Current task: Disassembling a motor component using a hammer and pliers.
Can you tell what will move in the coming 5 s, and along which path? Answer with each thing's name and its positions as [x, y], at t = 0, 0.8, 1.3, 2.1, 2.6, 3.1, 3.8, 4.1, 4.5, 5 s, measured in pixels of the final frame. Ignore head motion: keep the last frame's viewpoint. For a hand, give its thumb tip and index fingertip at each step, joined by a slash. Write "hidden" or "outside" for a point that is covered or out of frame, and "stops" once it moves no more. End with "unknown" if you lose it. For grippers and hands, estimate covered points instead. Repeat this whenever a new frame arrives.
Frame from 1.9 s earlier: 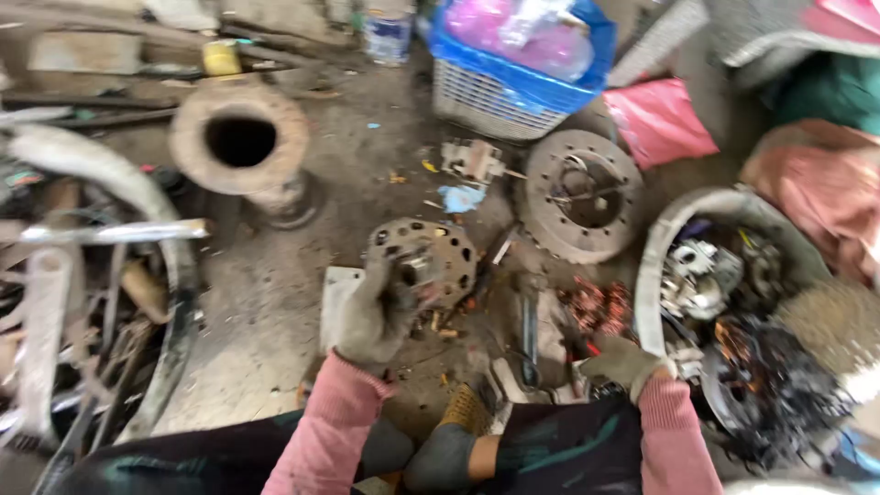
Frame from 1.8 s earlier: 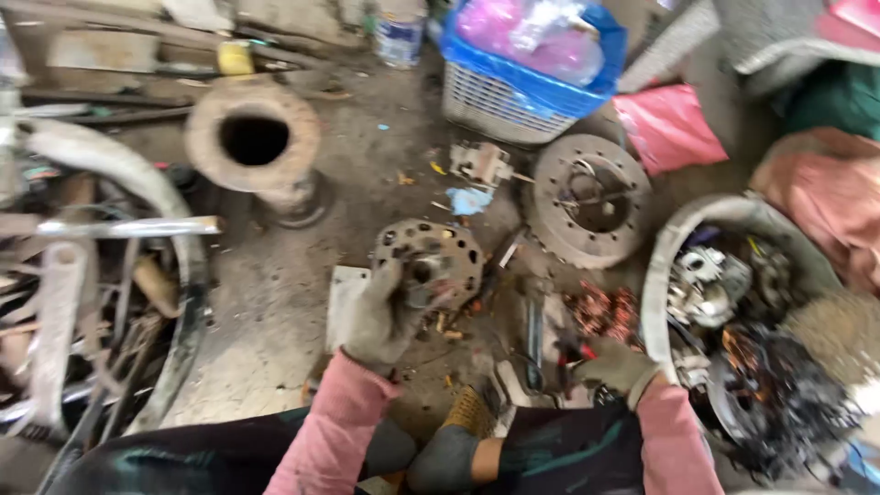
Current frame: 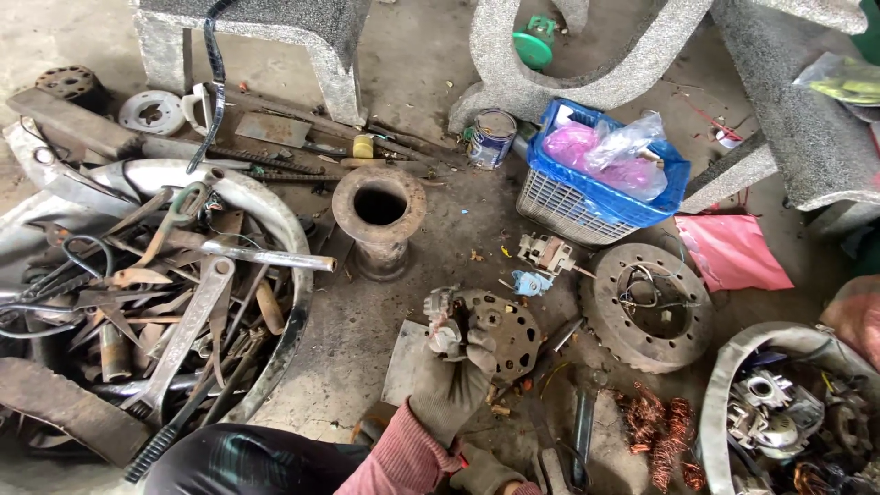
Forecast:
small motor stator with copper windings: [447, 323] [534, 363] [532, 362] [553, 351] [560, 361] [562, 368] [561, 368] [539, 364] [496, 342] [494, 345]
left hand: [444, 317]/[467, 317] [488, 357]/[490, 333] [492, 345]/[495, 340] [499, 347]/[509, 339] [498, 337]/[524, 346] [499, 335]/[518, 355] [517, 365]/[515, 380] [510, 362]/[498, 342] [482, 347]/[478, 331] [472, 333]/[461, 331]
right hand: [456, 490]/[461, 472] [526, 426]/[564, 357] [504, 405]/[532, 375] [533, 406]/[560, 356] [556, 399]/[572, 364] [543, 399]/[577, 357] [562, 400]/[564, 359] [546, 379]/[541, 344] [593, 385]/[595, 365] [564, 400]/[565, 391]

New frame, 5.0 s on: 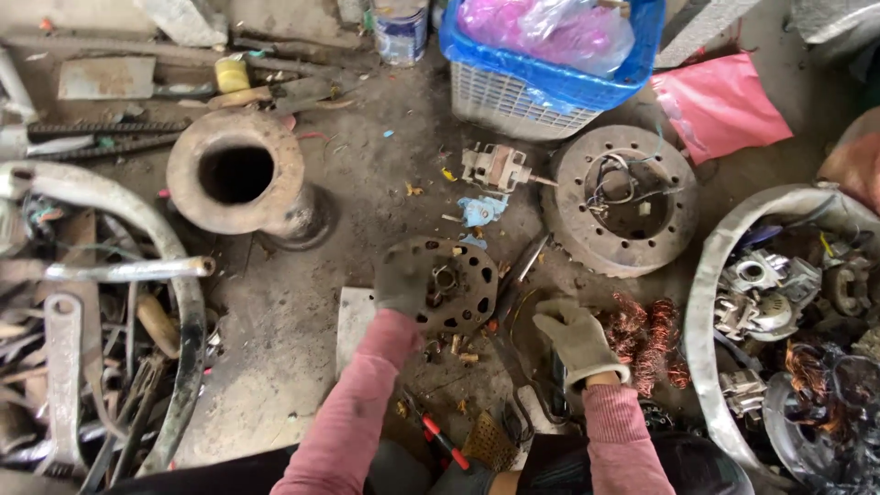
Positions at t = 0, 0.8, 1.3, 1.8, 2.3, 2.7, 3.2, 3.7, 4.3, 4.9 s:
small motor stator with copper windings: [441, 281] [442, 271] [442, 271] [442, 271] [442, 271] [442, 271] [458, 281] [467, 282] stops
steel cleaver blade: [353, 323] [351, 316] [336, 308] [416, 289] [400, 280] [395, 276] [434, 294] [455, 296] stops
metal-handled hammer: [557, 368] [557, 368] [555, 326] [563, 305] [572, 298] [577, 320] [577, 320] [577, 320] [573, 288] [567, 287]
left hand: [428, 260]/[417, 257] [377, 345]/[336, 326] [349, 335]/[335, 324] [405, 305]/[393, 300] [400, 300]/[390, 302] [400, 297]/[395, 298] [430, 314]/[424, 313] [447, 315]/[437, 316] [437, 314]/[422, 313] [429, 323]/[419, 320]
right hand: [538, 320]/[540, 308] [583, 339]/[590, 336] [542, 341]/[562, 340] [545, 331]/[562, 329] [561, 332]/[575, 325] [459, 310]/[485, 253] [455, 306]/[465, 254] [594, 308]/[616, 291] [567, 317]/[589, 298] [551, 323]/[578, 301]

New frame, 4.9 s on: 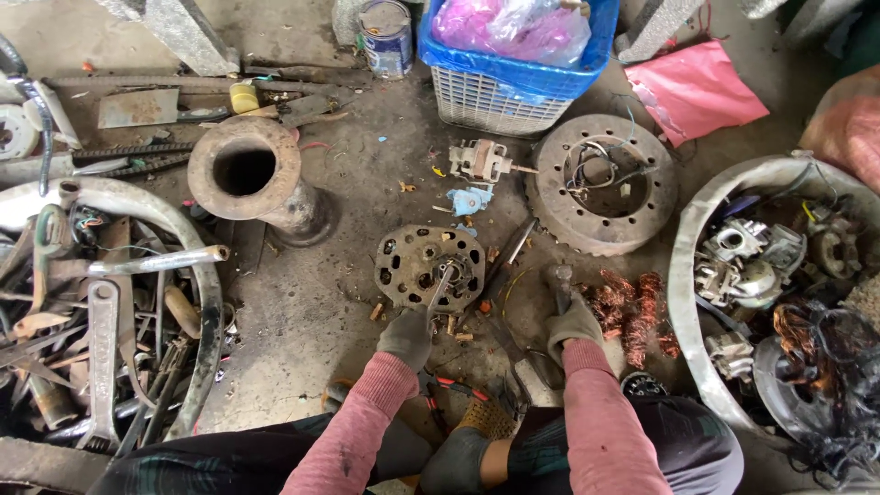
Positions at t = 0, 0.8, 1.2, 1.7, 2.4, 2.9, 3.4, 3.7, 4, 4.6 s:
steel cleaver blade: [440, 289] [446, 286] [443, 290] [446, 293] [449, 297] [450, 303] [448, 300] [450, 307] [458, 303] [426, 301]
metal-handled hammer: [560, 286] [520, 269] [474, 293] [463, 295] [481, 288] [475, 287] [500, 282] [483, 279] [485, 275] [476, 273]
left hand: [429, 323]/[420, 322] [423, 338]/[423, 317] [427, 326]/[426, 320] [433, 334]/[431, 331] [428, 338]/[427, 331] [438, 335]/[437, 322] [436, 322]/[432, 320] [455, 340]/[436, 313] [445, 343]/[443, 320] [414, 329]/[411, 325]
right hand: [549, 322]/[575, 300] [505, 312]/[522, 299] [476, 332]/[500, 304] [473, 330]/[496, 330] [488, 324]/[513, 306] [487, 328]/[505, 299] [493, 320]/[510, 307] [494, 316]/[508, 287] [500, 313]/[510, 297] [488, 309]/[505, 288]

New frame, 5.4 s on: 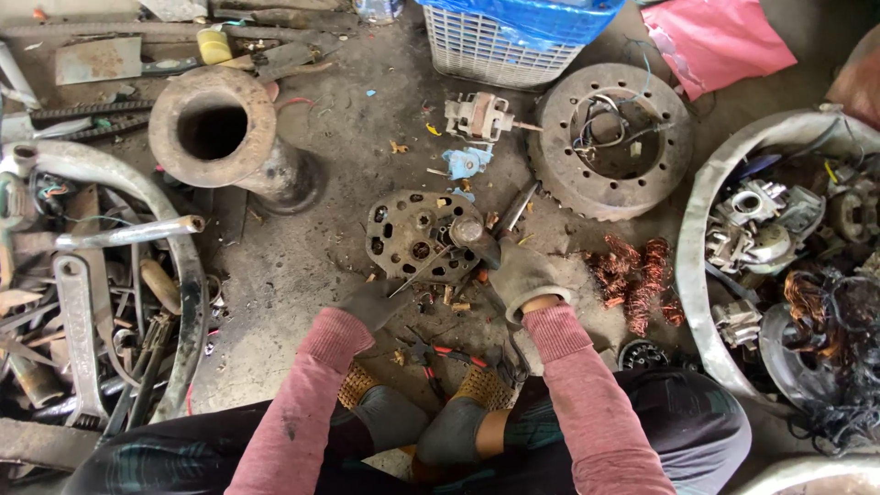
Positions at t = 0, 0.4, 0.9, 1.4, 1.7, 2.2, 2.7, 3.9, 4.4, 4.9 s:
steel cleaver blade: [419, 272] [425, 275] [424, 273] [424, 276] [430, 278] [422, 267] [427, 280] [426, 274] [438, 274] [439, 275]
metal-handled hammer: [472, 237] [472, 239] [473, 239] [473, 241] [473, 241] [473, 240] [472, 241] [467, 234] [497, 238] [487, 247]
left hand: [408, 293]/[402, 285] [414, 297]/[408, 295] [414, 299]/[409, 296] [413, 294]/[408, 288] [417, 302]/[407, 309] [410, 290]/[403, 286] [417, 302]/[413, 301] [407, 304]/[398, 313] [400, 321]/[401, 317] [401, 324]/[403, 318]
right hand: [493, 273]/[505, 250] [491, 277]/[505, 243] [486, 276]/[508, 241] [487, 276]/[506, 246] [489, 275]/[505, 244] [496, 273]/[506, 248] [508, 265]/[509, 245] [501, 269]/[506, 254] [486, 279]/[508, 260] [483, 287]/[509, 269]

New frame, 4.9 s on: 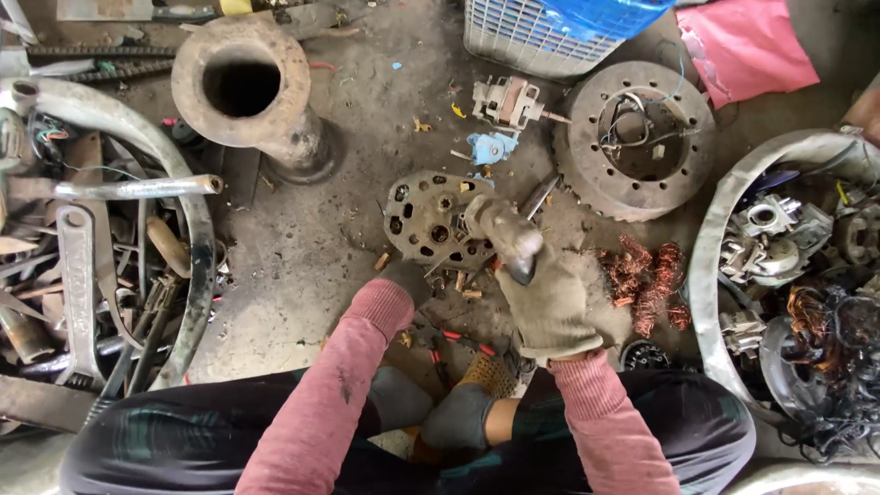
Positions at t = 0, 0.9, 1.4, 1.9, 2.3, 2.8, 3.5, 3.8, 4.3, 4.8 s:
small motor stator with copper windings: [465, 223] [465, 223] [465, 223] [465, 223] [465, 223] [532, 262] [594, 236] [574, 259] [546, 279] [528, 281]
steel cleaver blade: [445, 258] [443, 259] [442, 250] [426, 242] [431, 260] [480, 313] [368, 231] [352, 226] [357, 246] [357, 246]
metal-handled hammer: [506, 234] [514, 226] [501, 232] [512, 220] [549, 254] hidden hidden hidden hidden hidden
left hand: [404, 305]/[406, 299] [395, 314]/[406, 300] [407, 295]/[410, 289] [417, 292]/[408, 298] [427, 301]/[424, 312] [445, 345]/[437, 292] [375, 274]/[378, 250] [359, 254]/[343, 247] [493, 310]/[482, 255] [481, 315]/[451, 252]
right hand: [499, 274]/[526, 258] [502, 264]/[524, 256] [500, 262]/[511, 258] [509, 260]/[525, 253] [552, 275]/[562, 261] [561, 274]/[529, 234] [699, 249]/[628, 191] [647, 248]/[603, 235] [595, 312]/[582, 242] [558, 312]/[529, 258]

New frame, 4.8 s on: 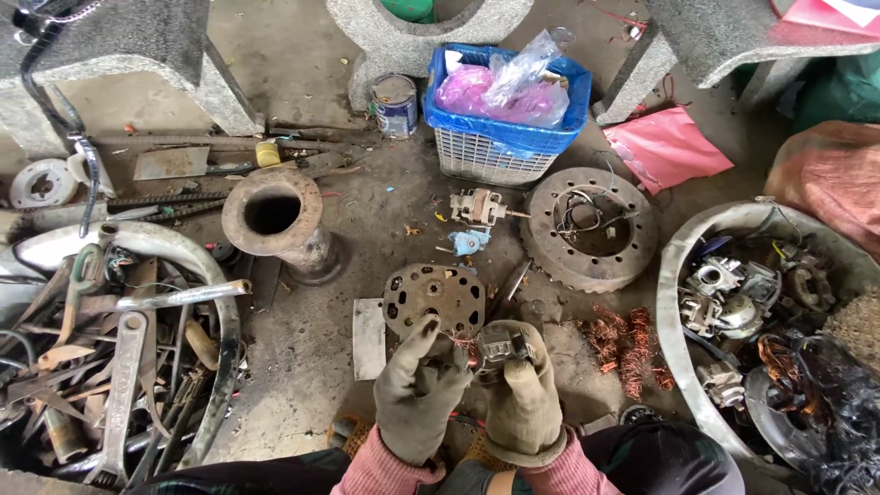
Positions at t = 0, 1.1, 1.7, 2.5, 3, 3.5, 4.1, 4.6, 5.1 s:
small motor stator with copper windings: [500, 351] [467, 351] [457, 349] [472, 363] [480, 394] [477, 416] [475, 408] hidden hidden
left hand: [465, 381]/[434, 328] [451, 357]/[434, 306] [445, 349]/[426, 326] [459, 388]/[445, 366] [474, 418]/[466, 406] [454, 458]/[428, 464] [465, 431]/[445, 384] [460, 464]/[448, 448] unknown
right hand: [518, 366]/[498, 331] [493, 323]/[457, 343] [449, 376]/[467, 331] [471, 399]/[466, 353] [481, 432]/[486, 381] [520, 457]/[496, 387] [468, 454]/[460, 388] [444, 465]/[447, 416] outside

